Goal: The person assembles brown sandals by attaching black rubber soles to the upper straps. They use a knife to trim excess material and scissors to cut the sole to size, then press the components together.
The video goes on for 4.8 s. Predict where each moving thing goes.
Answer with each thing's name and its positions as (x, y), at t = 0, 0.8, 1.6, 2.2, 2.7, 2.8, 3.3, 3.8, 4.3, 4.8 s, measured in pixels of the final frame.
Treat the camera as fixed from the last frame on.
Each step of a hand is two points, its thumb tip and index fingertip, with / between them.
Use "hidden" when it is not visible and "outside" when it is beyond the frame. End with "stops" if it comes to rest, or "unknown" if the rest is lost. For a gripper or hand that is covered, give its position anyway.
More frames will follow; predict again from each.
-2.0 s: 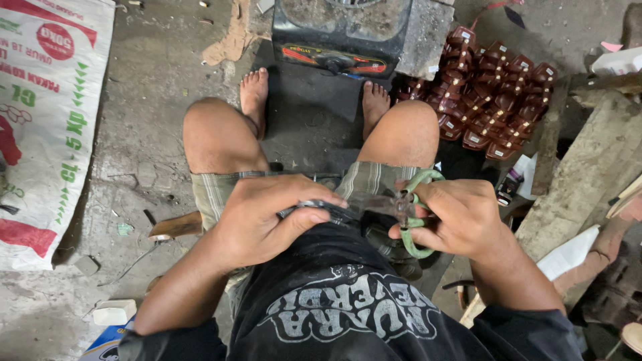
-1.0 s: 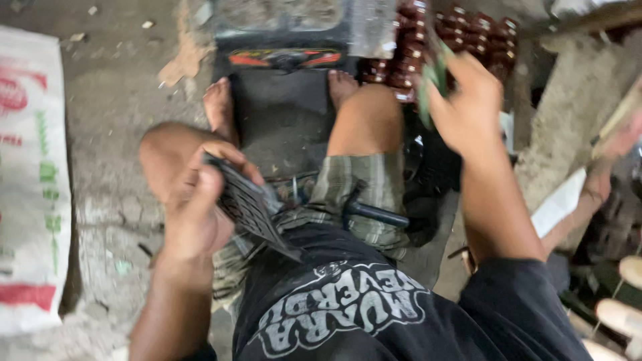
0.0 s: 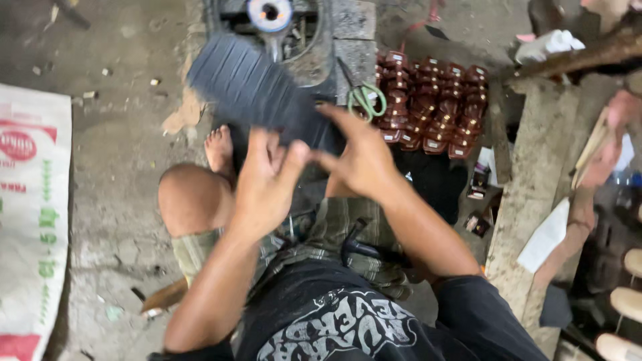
black rubber sole: (266, 95) hidden hidden (330, 36) (283, 84) (297, 86) outside (322, 201) (312, 192) (319, 177)
left hand: (296, 146)/(276, 120) (180, 315)/(127, 280) (179, 350)/(121, 314) (193, 327)/(132, 285) (277, 132)/(261, 70) (290, 124)/(278, 69) (250, 9)/outside (306, 192)/(309, 174) (292, 181)/(292, 165) (300, 160)/(297, 133)

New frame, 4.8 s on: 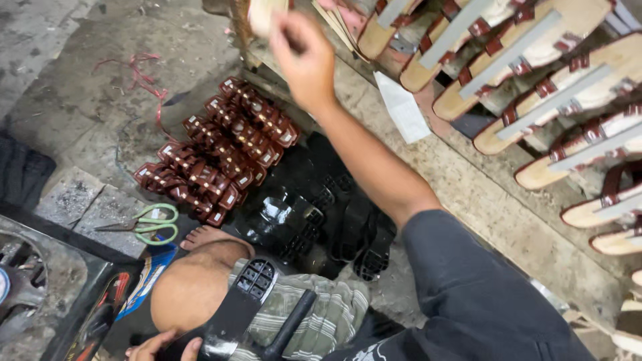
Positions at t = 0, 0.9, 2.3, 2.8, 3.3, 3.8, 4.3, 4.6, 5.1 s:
black rubber sole: (231, 316) (243, 330) (243, 330) (286, 276) (349, 190) outside outside outside outside
brown strapped sandal upper: (267, 14) outside (92, 314) outside outside outside outside outside outside
left hand: (199, 334)/(171, 329) outside outside outside outside outside outside outside outside
right hand: (274, 36)/(280, 20) (105, 347)/(74, 342) (87, 277)/(70, 264) (289, 266)/(285, 243) (363, 173)/(352, 166) (281, 340)/(253, 313) (233, 355)/(205, 329) (232, 355)/(204, 329) outside/(202, 334)

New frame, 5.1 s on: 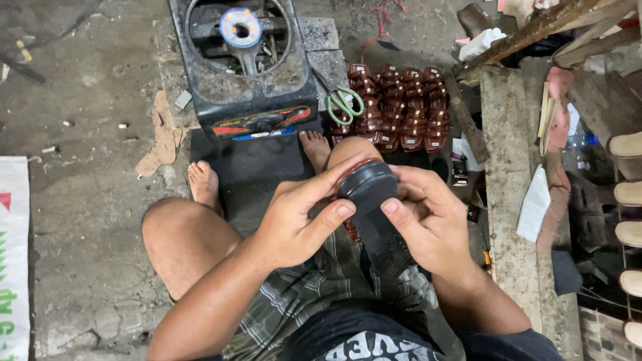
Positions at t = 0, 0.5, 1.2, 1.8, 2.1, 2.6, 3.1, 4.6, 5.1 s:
black rubber sole: (377, 216) (377, 220) (356, 222) (383, 178) (408, 184) (404, 202) (352, 229) (366, 247) (363, 239)
brown strapped sandal upper: (349, 206) (352, 182) (339, 187) (384, 147) (395, 151) (380, 178) (340, 210) (354, 229) (354, 226)
left hand: (349, 205)/(358, 159) (345, 209)/(361, 167) (363, 222)/(348, 167) (315, 165)/(291, 141) (353, 211)/(349, 163) (390, 229)/(365, 183) (370, 260)/(355, 247) (359, 259)/(358, 237) (339, 251)/(337, 233)
right hand: (387, 204)/(391, 170) (383, 215)/(386, 181) (367, 225)/(371, 190) (437, 187)/(442, 172) (447, 161)/(451, 149) (432, 180)/(444, 166) (372, 194)/(375, 175) (387, 252)/(392, 238) (387, 228)/(389, 221)

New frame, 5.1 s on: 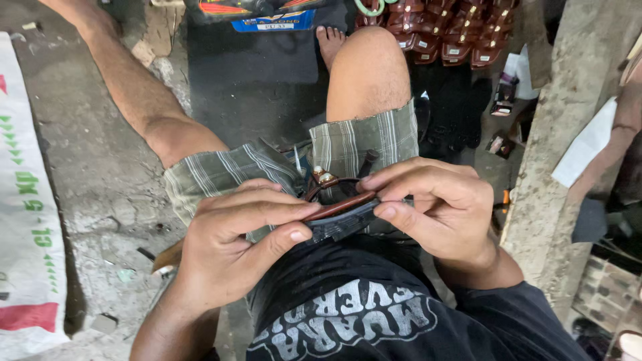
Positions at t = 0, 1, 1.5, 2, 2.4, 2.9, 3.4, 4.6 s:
black rubber sole: (343, 221) (290, 206) (312, 145) (300, 125) (291, 121) (327, 130) (326, 131) (410, 180)
brown strapped sandal upper: (336, 199) (288, 176) (316, 172) (271, 146) (273, 141) (266, 139) (258, 135) (402, 254)
left hand: (307, 234)/(309, 209) (240, 183)/(240, 181) (220, 149)/(224, 128) (369, 148)/(372, 115) (369, 142)/(377, 121) (360, 147)/(366, 133) (355, 148)/(356, 138) (385, 254)/(377, 215)
right hand: (381, 203)/(386, 194) (326, 204)/(331, 183) (389, 166)/(400, 135) (388, 140)/(399, 115) (381, 133)/(388, 114) (390, 155)/(392, 125) (405, 156)/(398, 132) (426, 267)/(410, 221)

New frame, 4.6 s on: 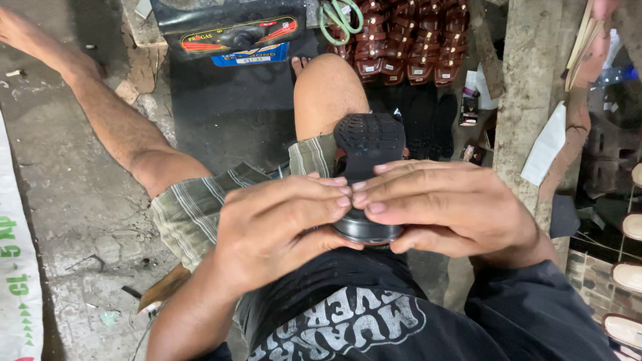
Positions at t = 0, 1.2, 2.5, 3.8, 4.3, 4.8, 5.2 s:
black rubber sole: (368, 175) (304, 168) hidden (289, 216) (289, 207) (288, 212) (285, 217)
brown strapped sandal upper: (369, 244) (308, 196) (283, 177) (275, 219) (277, 215) (276, 219) (272, 224)
black-handled hammer: (362, 195) (362, 195) hidden (356, 241) (353, 245) (354, 238) (348, 230)
left hand: (355, 246)/(342, 209) (282, 215)/(282, 187) (248, 159)/(271, 140) (301, 264)/(268, 179) (311, 261)/(271, 183) (306, 264)/(278, 200) (297, 258)/(266, 185)
right hand: (393, 254)/(373, 212) (314, 197)/(314, 182) (319, 188)/(328, 172) (344, 257)/(340, 245) (333, 259)/(331, 253) (335, 261)/(332, 253) (327, 256)/(325, 248)

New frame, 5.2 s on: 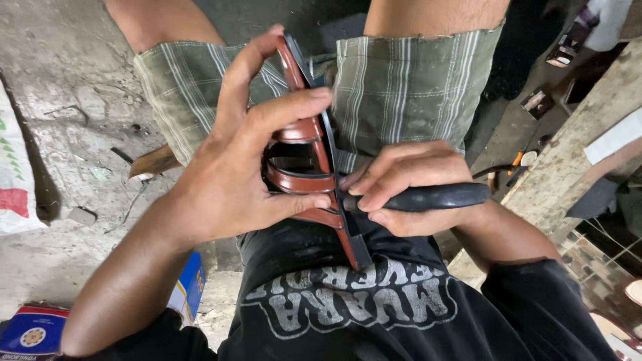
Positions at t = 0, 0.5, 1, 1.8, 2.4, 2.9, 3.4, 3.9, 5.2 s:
black rubber sole: (332, 155) (338, 161) (334, 165) (360, 186) (369, 122) (382, 149) (388, 153) (404, 168) (350, 181)
brown strapped sandal upper: (311, 160) (317, 166) (310, 169) (330, 192) (334, 129) (352, 148) (355, 151) (369, 172) (323, 179)
black-handled hammer: (416, 199) (413, 186) (415, 180) (452, 188) (488, 150) (478, 190) (495, 190) (536, 210) (440, 194)
left hand: (330, 209)/(322, 101) (332, 189)/(325, 98) (328, 190)/(271, 23) (346, 196)/(326, 64) (361, 149)/outside (380, 204)/(388, 95) (381, 182)/(385, 109) (401, 195)/(409, 125) (351, 225)/(364, 120)
right hand: (368, 214)/(369, 205) (368, 202)/(367, 192) (368, 192)/(370, 179) (397, 202)/(399, 190) (407, 161)/(410, 141) (412, 200)/(418, 190) (425, 193)/(429, 184) (455, 210)/(456, 196) (386, 215)/(390, 205)

